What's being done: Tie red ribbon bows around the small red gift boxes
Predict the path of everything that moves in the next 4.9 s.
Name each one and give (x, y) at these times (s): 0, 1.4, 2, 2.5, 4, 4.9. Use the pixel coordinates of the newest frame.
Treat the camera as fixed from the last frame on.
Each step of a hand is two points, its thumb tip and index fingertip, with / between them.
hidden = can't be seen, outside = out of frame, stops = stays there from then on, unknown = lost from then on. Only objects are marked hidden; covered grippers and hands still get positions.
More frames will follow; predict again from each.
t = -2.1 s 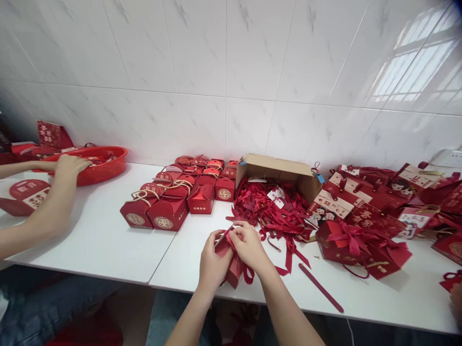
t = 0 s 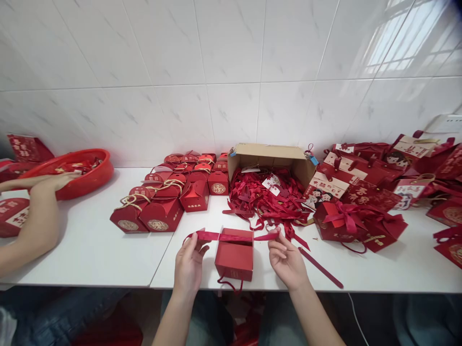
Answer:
red satin ribbon: (235, 236) (233, 241) (228, 244) (227, 245) (230, 214) (239, 238)
left hand: (197, 235)/(201, 233) (193, 210)/(187, 205) (206, 199)/(201, 193) (210, 203)/(203, 195) (229, 206)/(224, 195) (185, 239)/(179, 220)
right hand: (278, 234)/(280, 232) (293, 210)/(294, 207) (261, 193)/(261, 201) (266, 188)/(260, 191) (241, 204)/(229, 208) (294, 234)/(291, 237)

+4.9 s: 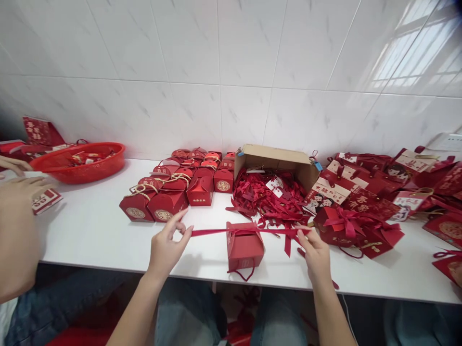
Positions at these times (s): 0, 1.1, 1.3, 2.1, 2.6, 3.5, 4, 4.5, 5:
left hand: (194, 227)/(189, 209) (237, 237)/(228, 222) (238, 239)/(228, 234) (236, 240)/(227, 234) (252, 236)/(248, 223) (231, 230)/(224, 238) (248, 223)/(257, 227) (241, 230)/(243, 230) (240, 234)/(240, 234)
right hand: (297, 232)/(293, 235) (258, 230)/(260, 238) (256, 232)/(262, 241) (263, 233)/(270, 247) (255, 233)/(250, 229) (246, 227)/(243, 229) (245, 234)/(242, 241) (246, 228)/(245, 236) (244, 230)/(243, 229)

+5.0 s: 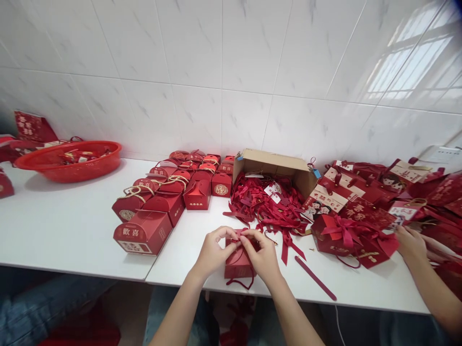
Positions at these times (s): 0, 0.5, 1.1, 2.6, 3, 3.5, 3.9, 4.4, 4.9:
small red gift box with cord handle: (240, 259) (240, 259) (240, 259) (234, 268) stops
red satin ribbon: (240, 236) (242, 237) (240, 240) (240, 255) (239, 254) (238, 258) (239, 256) (240, 260) (240, 256)
left hand: (237, 242)/(237, 241) (235, 240)/(236, 241) (234, 246)/(235, 244) (231, 248)/(231, 253) (234, 245)/(236, 250) (234, 241)/(233, 246) (232, 250)/(233, 248) (235, 257)/(234, 258) (235, 249)/(234, 252)
right hand: (242, 238)/(241, 237) (243, 243)/(240, 245) (240, 247)/(234, 247) (248, 239)/(246, 245) (246, 247)/(239, 245) (248, 251)/(230, 256) (246, 252)/(230, 257) stops

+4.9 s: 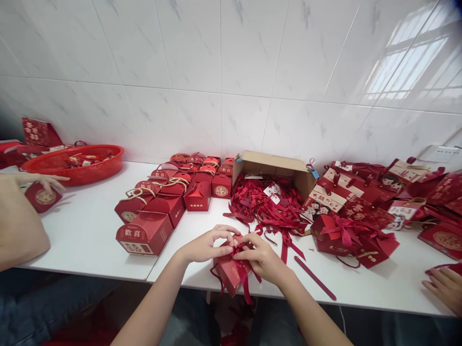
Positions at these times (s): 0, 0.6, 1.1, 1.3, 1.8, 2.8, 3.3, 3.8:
small red gift box with cord handle: (232, 267) (233, 267) (235, 265) (235, 266) (235, 266) (240, 268) (240, 270) (241, 272)
left hand: (234, 248)/(233, 251) (236, 240)/(232, 246) (238, 243)/(236, 247) (238, 246)/(235, 248) (239, 249)/(232, 252) (242, 249)/(236, 255) (242, 253)/(227, 259) (242, 254)/(226, 260)
right hand: (244, 253)/(231, 259) (247, 250)/(234, 246) (247, 239)/(244, 237) (246, 239)/(245, 236) (251, 234)/(253, 231) (244, 235)/(245, 243) (250, 236)/(250, 246) (251, 236)/(250, 246)

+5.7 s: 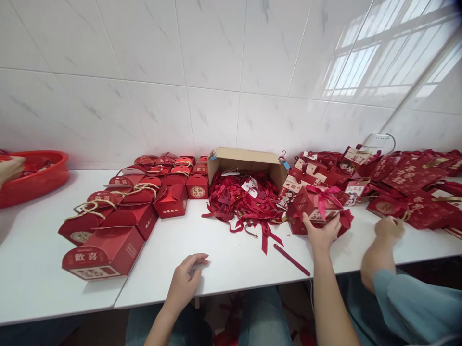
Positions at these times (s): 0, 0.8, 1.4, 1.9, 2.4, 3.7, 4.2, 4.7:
small red gift box with gold characters: (105, 254) (105, 254) (140, 261) (158, 258) (159, 257) (165, 258) (191, 251) (199, 246)
red satin ribbon: hidden hidden hidden hidden (270, 229) (304, 209) (262, 278) (268, 281)
flat dark red strip: (292, 259) (287, 256) (281, 246) (275, 237) hidden hidden hidden hidden
right hand: (302, 211)/(338, 211) (287, 257)/(291, 252) (286, 255)/(288, 257) (373, 280)/(339, 259) (275, 234)/(275, 226) (327, 217)/(326, 210) (262, 280)/(271, 291) outside

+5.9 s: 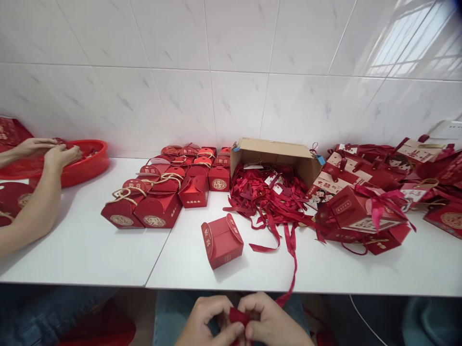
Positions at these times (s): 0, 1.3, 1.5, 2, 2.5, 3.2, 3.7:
small red gift box with gold characters: (222, 241) (240, 256) (241, 255) (240, 255) (238, 254) (237, 258) (233, 257)
red satin ribbon: (249, 315) (266, 264) (266, 263) (261, 257) (257, 253) (251, 247) hidden
right hand: (242, 332)/(239, 337) (261, 248)/(266, 268) (258, 247)/(262, 267) (254, 241)/(259, 260) (251, 243)/(254, 258) (254, 240)/(248, 245) unknown

